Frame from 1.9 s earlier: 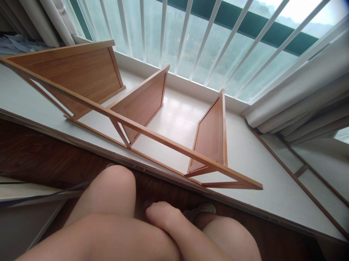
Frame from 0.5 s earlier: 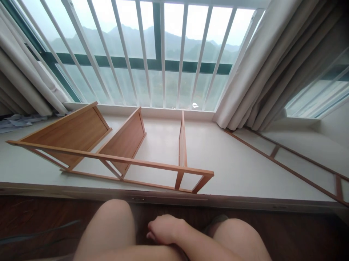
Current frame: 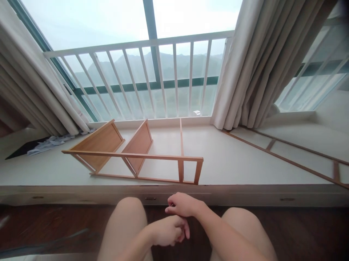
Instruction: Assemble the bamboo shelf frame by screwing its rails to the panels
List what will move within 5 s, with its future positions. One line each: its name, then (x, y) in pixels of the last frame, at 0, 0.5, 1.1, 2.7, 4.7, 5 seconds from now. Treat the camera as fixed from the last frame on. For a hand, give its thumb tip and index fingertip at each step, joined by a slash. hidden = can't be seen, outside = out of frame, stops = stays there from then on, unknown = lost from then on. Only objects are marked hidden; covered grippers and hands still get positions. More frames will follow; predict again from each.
small metal screwdriver: hidden hidden (191, 207) (194, 177) (200, 177) (199, 177)
left hand: (179, 239)/(187, 240) (158, 229)/(149, 216) (182, 204)/(175, 179) unknown
right hand: (166, 212)/(172, 211) (170, 232)/(171, 223) (186, 206)/(181, 203) (187, 174)/(187, 171) (193, 175)/(192, 171) (191, 174)/(190, 170)

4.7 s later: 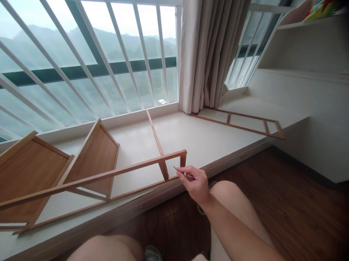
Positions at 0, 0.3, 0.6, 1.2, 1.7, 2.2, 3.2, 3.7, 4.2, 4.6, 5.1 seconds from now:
small metal screwdriver: (187, 175) (187, 176) (183, 176) (181, 172) (181, 169) (178, 169) (178, 166) (180, 168) (178, 173) (176, 176) (176, 173)
small dark screw: (176, 168) (174, 168) (171, 170) (169, 165) (168, 162) (165, 160) (164, 159) hidden hidden hidden hidden
right hand: (179, 175)/(177, 171) (177, 175)/(175, 171) (174, 176)/(172, 172) (172, 171)/(170, 168) (170, 166)/(168, 163) (168, 166)/(167, 165) (167, 164)/(166, 162) (175, 169)/(174, 167) (184, 171)/(183, 173) (176, 179)/(171, 178) (177, 182)/(175, 179)

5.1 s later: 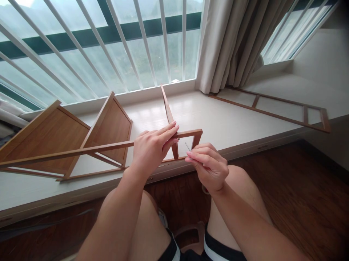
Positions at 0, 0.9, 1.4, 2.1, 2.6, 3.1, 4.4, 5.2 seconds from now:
right hand: (189, 160)/(188, 156) (185, 156)/(181, 152) (186, 155)/(182, 151) (180, 155)/(184, 152) (179, 154)/(184, 151) (180, 157)/(183, 154) (183, 155)/(181, 152) (177, 155)/(183, 153)

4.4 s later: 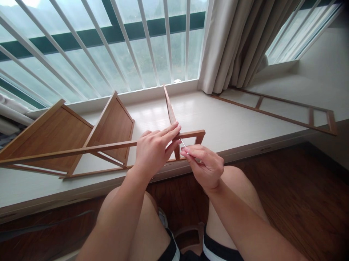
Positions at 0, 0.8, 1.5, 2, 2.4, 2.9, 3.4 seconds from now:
left hand: (179, 141)/(183, 128) (179, 142)/(183, 127) (179, 141)/(183, 128) (177, 143)/(181, 127) (169, 149)/(175, 147) (183, 149)/(190, 151) (182, 147)/(188, 149)
right hand: (185, 156)/(184, 153) (179, 156)/(185, 153) (183, 156)/(187, 154) (186, 154)/(183, 147) (191, 156)/(193, 152) (185, 160)/(184, 153) (185, 160)/(183, 155)

